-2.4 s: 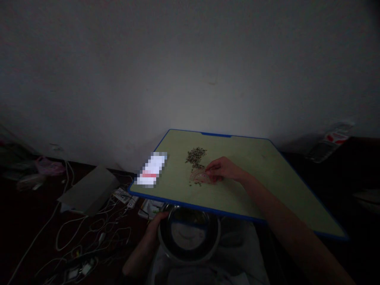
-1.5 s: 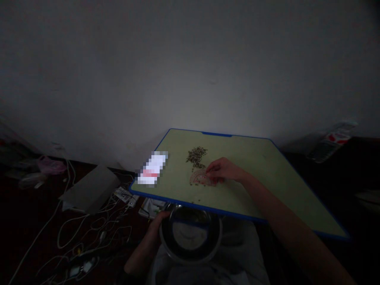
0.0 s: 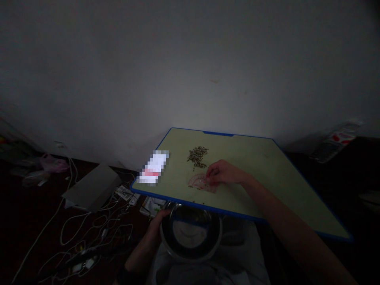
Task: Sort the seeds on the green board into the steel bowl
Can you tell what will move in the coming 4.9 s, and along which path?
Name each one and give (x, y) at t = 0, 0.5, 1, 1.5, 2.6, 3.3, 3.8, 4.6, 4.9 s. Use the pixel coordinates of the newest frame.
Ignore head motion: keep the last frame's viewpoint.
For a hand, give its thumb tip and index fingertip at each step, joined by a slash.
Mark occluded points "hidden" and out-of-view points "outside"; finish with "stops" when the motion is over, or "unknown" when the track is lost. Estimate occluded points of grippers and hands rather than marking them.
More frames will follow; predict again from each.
translucent pink protractor: (201, 183) (200, 191) (198, 197) (215, 174) (208, 178) (206, 182) (204, 184) stops
right hand: (207, 182)/(208, 180) (206, 191)/(206, 189) (205, 196)/(205, 193) (221, 175)/(221, 173) (214, 179)/(215, 175) (211, 183)/(212, 180) (209, 185)/(210, 182) stops

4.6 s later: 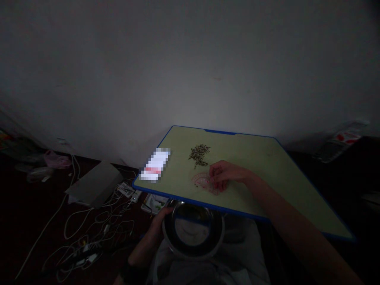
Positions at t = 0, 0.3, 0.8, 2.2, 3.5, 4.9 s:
translucent pink protractor: (206, 182) (205, 184) (205, 185) (202, 184) (223, 172) (205, 165)
right hand: (211, 183)/(212, 180) (211, 184)/(212, 181) (210, 185)/(211, 182) (207, 184)/(209, 180) (228, 173)/(229, 172) (208, 161)/(206, 161)

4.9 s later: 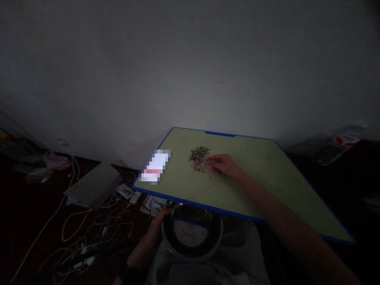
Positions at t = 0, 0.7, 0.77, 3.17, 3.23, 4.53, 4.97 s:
translucent pink protractor: (205, 167) (202, 168) (202, 168) (210, 168) (211, 168) (205, 175) (219, 177)
right hand: (208, 162)/(206, 162) (206, 164)/(203, 164) (206, 164)/(204, 164) (215, 166)/(213, 166) (216, 166)/(213, 166) (208, 171)/(206, 171) (224, 180)/(225, 176)

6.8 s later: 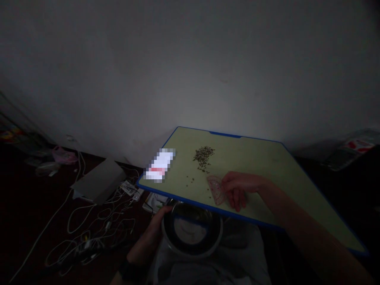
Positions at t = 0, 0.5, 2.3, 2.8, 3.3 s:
translucent pink protractor: (216, 189) (202, 184) (192, 188) (199, 183) (196, 191)
left hand: (171, 208)/(176, 209) (166, 209)/(169, 206) unknown
right hand: (220, 192)/(223, 201) (206, 187)/(212, 193) (203, 193)/(190, 187) (208, 182)/(198, 174) (202, 188)/(193, 181)

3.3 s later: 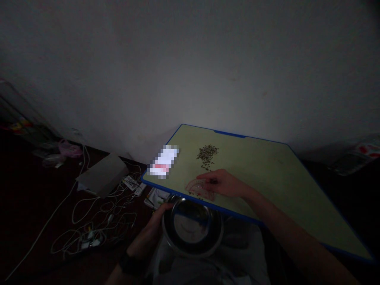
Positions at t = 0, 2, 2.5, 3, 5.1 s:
translucent pink protractor: (200, 189) (211, 164) (210, 165) (215, 165) (209, 195)
right hand: (206, 187)/(197, 179) (216, 162)/(214, 160) (213, 163)/(212, 161) (219, 164)/(217, 162) (212, 191)/(211, 187)

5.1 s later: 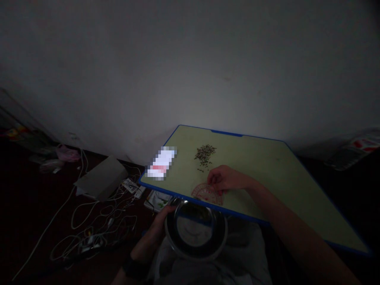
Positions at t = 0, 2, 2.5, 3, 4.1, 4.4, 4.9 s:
translucent pink protractor: (207, 195) (207, 171) (207, 174) stops
right hand: (210, 191)/(210, 187) (210, 167)/(209, 167) (210, 169)/(207, 168) stops

